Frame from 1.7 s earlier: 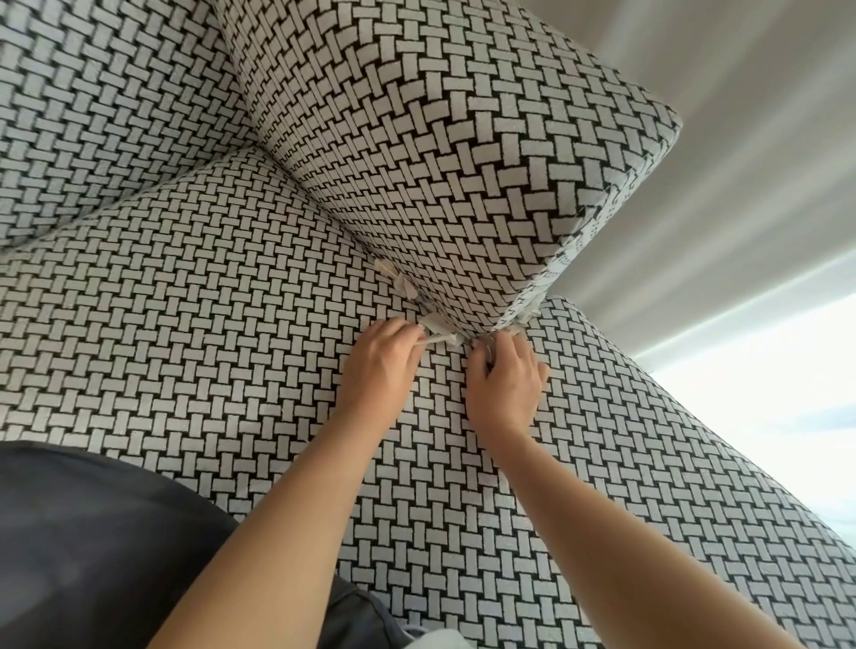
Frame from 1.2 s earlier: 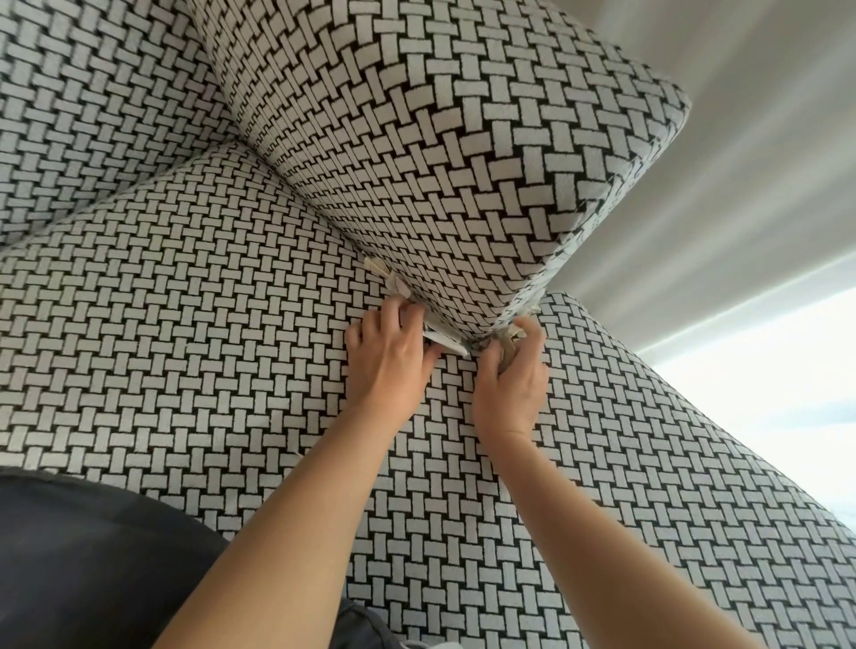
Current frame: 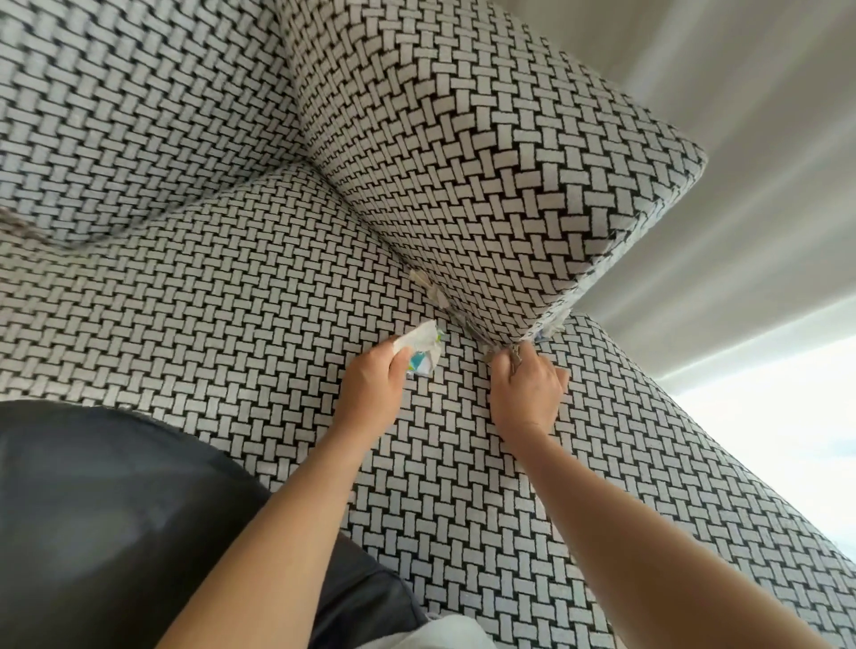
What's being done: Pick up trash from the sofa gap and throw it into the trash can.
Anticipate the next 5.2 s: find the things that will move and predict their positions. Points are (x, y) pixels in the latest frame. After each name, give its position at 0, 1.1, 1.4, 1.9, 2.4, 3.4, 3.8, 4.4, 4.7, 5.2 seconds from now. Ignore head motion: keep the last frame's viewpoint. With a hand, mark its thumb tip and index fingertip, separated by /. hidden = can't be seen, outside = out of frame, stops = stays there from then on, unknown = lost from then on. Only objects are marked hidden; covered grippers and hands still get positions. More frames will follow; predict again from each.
white wrapper with teal print: (420, 348) outside outside hidden hidden hidden hidden hidden hidden hidden
small crumpled grey-white paper scrap: (508, 355) outside outside outside hidden hidden hidden hidden hidden hidden
left hand: (403, 344)/(404, 349) outside outside outside outside (240, 387)/(262, 383) (349, 398)/(337, 356) (400, 329)/(401, 279) (418, 286)/(403, 249) (432, 282)/(409, 253)
right hand: (502, 350)/(503, 373) outside outside outside outside (341, 358)/(332, 342) (431, 347)/(450, 313) (426, 324)/(446, 299) (424, 323)/(441, 307) (424, 322)/(442, 297)

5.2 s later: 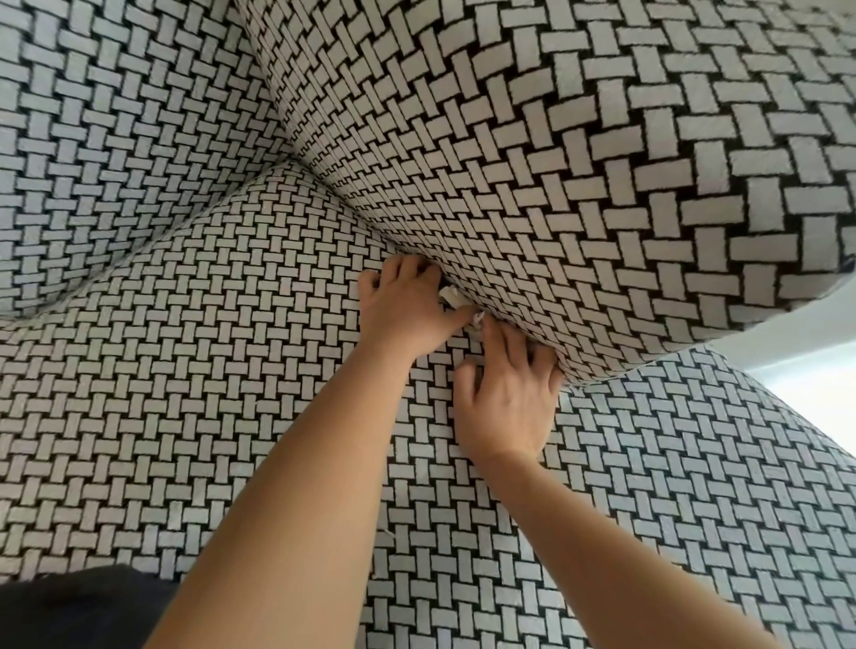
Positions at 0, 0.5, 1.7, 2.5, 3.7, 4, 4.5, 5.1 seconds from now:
folded white paper scrap: (460, 304) (457, 301) (460, 302) (403, 361) (365, 403) (366, 402) (366, 416) (368, 426)
crumpled white and yellow paper scraps: hidden hidden hidden (472, 324) (489, 335) (495, 342) (466, 322) (466, 354)
left hand: (475, 300)/(439, 263) (470, 301)/(443, 274) (469, 297)/(452, 285) (408, 354)/(409, 363) (371, 397)/(365, 381) (369, 396)/(364, 376) (372, 413)/(370, 393) (374, 425)/(369, 412)
right hand: (474, 361)/(490, 320) (475, 362)/(488, 325) (474, 363)/(488, 324) (477, 364)/(486, 344) (492, 351)/(506, 343) (498, 357)/(504, 339) (507, 349)/(498, 339) (483, 369)/(473, 364)

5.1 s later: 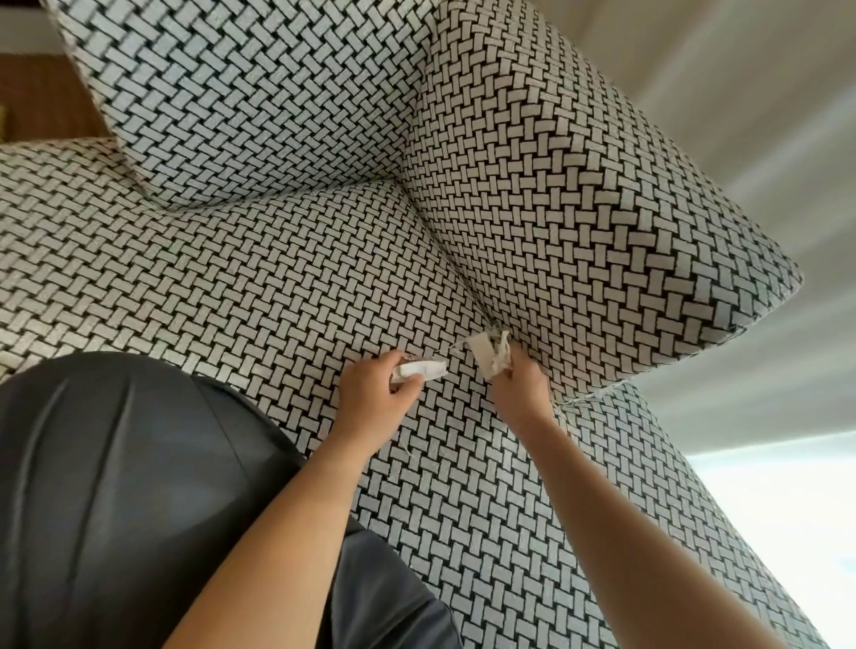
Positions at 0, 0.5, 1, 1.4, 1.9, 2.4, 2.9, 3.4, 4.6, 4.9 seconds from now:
folded white paper scrap: (419, 371) (435, 379) (430, 376) (409, 378) (391, 377) (399, 394) (398, 392) (369, 365) outside outside
crumpled white and yellow paper scraps: (490, 353) (473, 347) (458, 347) (489, 357) (495, 364) (487, 344) (479, 356) (436, 336) outside outside
left hand: (420, 373)/(414, 366) (422, 389)/(425, 335) (427, 381)/(409, 353) (408, 381)/(397, 376) (392, 378)/(387, 384) (394, 394)/(384, 398) (395, 392)/(390, 396) (370, 367)/(373, 373) outside outside
right hand: (499, 367)/(491, 363) (460, 340)/(488, 310) (457, 342)/(461, 347) (466, 348)/(466, 360) (449, 360)/(451, 391) (475, 365)/(519, 318) (451, 354)/(466, 376) (422, 341)/(421, 357) outside outside

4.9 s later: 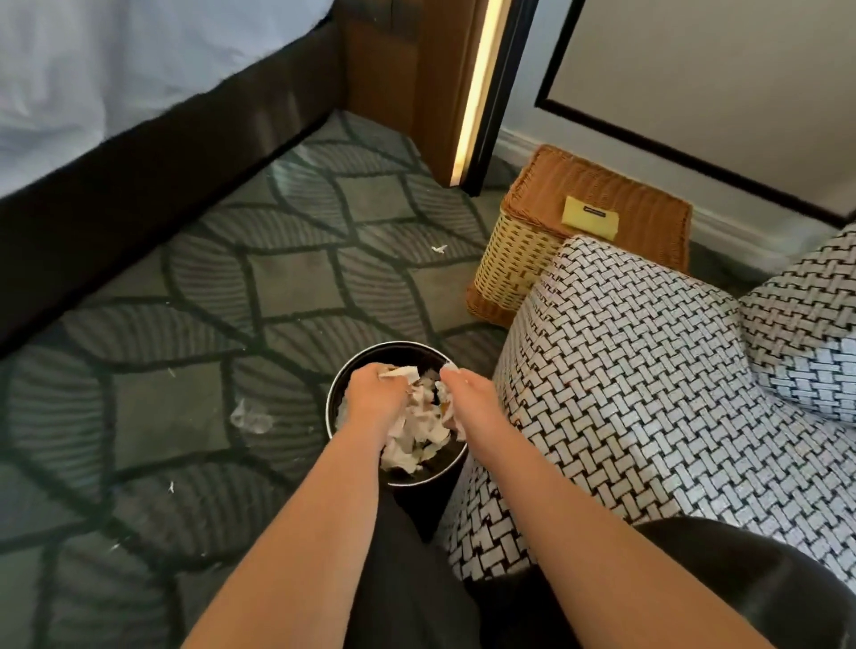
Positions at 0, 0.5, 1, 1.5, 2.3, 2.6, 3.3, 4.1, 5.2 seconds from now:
folded white paper scrap: (400, 375) (386, 359) hidden hidden hidden hidden hidden hidden hidden
crumpled white and yellow paper scraps: (449, 393) (417, 399) (427, 421) hidden hidden hidden hidden hidden hidden
left hand: (401, 374)/(402, 371) (396, 371)/(387, 363) (411, 392)/(420, 403) (522, 412)/(524, 422) outside outside outside outside outside
right hand: (440, 373)/(430, 391) (428, 376)/(418, 373) (453, 389)/(435, 381) (585, 397)/(551, 394) outside outside outside outside outside

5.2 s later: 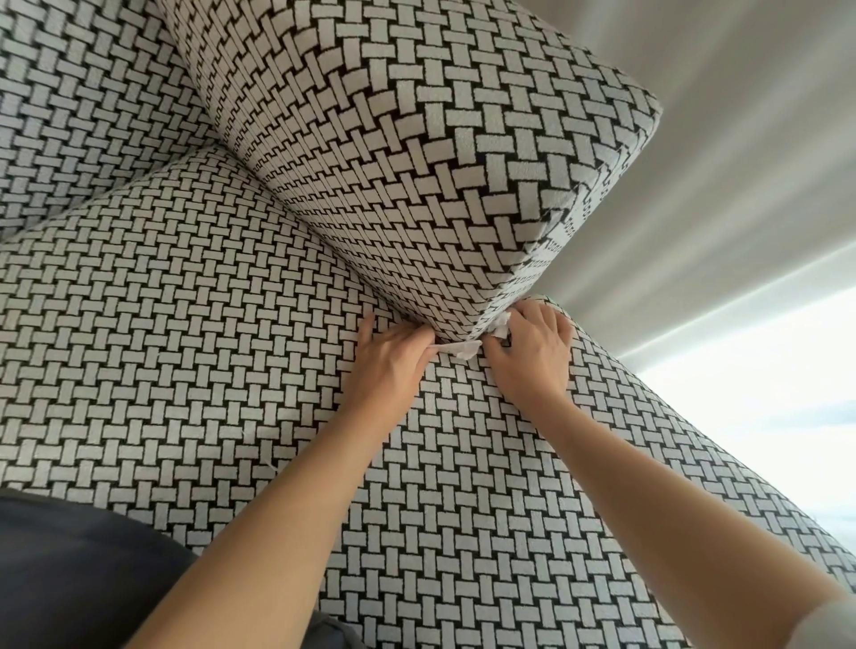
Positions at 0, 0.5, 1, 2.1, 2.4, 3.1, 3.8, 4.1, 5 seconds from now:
narrow white paper strip: (456, 349) (429, 368) (415, 371) (407, 343) (381, 363) (333, 433) (322, 441) (214, 446) outside
crumpled white wrapper with green print: (502, 324) (516, 324) (496, 341) (493, 333) (485, 338) (460, 359) (438, 378) (343, 392) outside
left hand: (430, 350)/(426, 354) (403, 378)/(405, 370) (398, 377)/(388, 371) (381, 370)/(377, 339) (372, 381)/(364, 357) (316, 447)/(319, 427) (309, 448)/(317, 449) (210, 447)/(233, 478) outside
right hand: (492, 332)/(499, 331) (517, 324)/(517, 350) (470, 360)/(517, 310) (483, 332)/(492, 334) (492, 327)/(497, 339) (467, 382)/(466, 367) (437, 401)/(431, 392) (340, 396)/(322, 391) outside

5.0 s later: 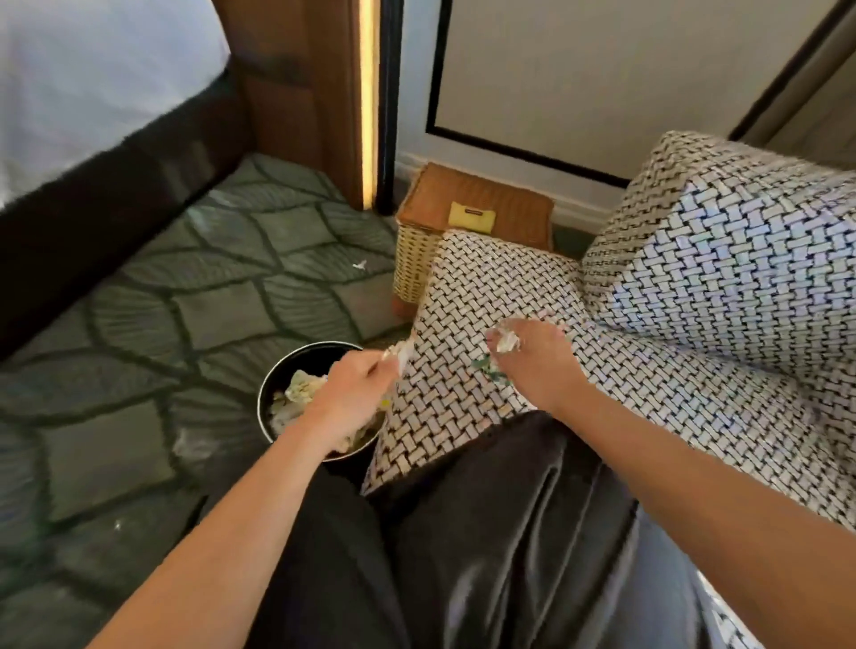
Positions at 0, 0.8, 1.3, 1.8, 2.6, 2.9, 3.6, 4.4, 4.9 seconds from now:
narrow white paper strip: (397, 355) (322, 376) (318, 383) (324, 377) hidden hidden hidden hidden hidden
crumpled white wrapper with green print: (500, 353) (349, 389) (327, 406) (334, 424) (334, 424) hidden hidden hidden hidden
left hand: (392, 353)/(387, 389) (314, 374)/(311, 391) (299, 405)/(298, 408) (309, 374)/(306, 373) (495, 345)/(490, 345) (704, 432)/(670, 420) outside outside outside
right hand: (489, 340)/(485, 352) (352, 389)/(362, 378) (324, 390)/(332, 392) (343, 381)/(339, 371) (502, 369)/(491, 367) (676, 425)/(647, 415) outside outside outside

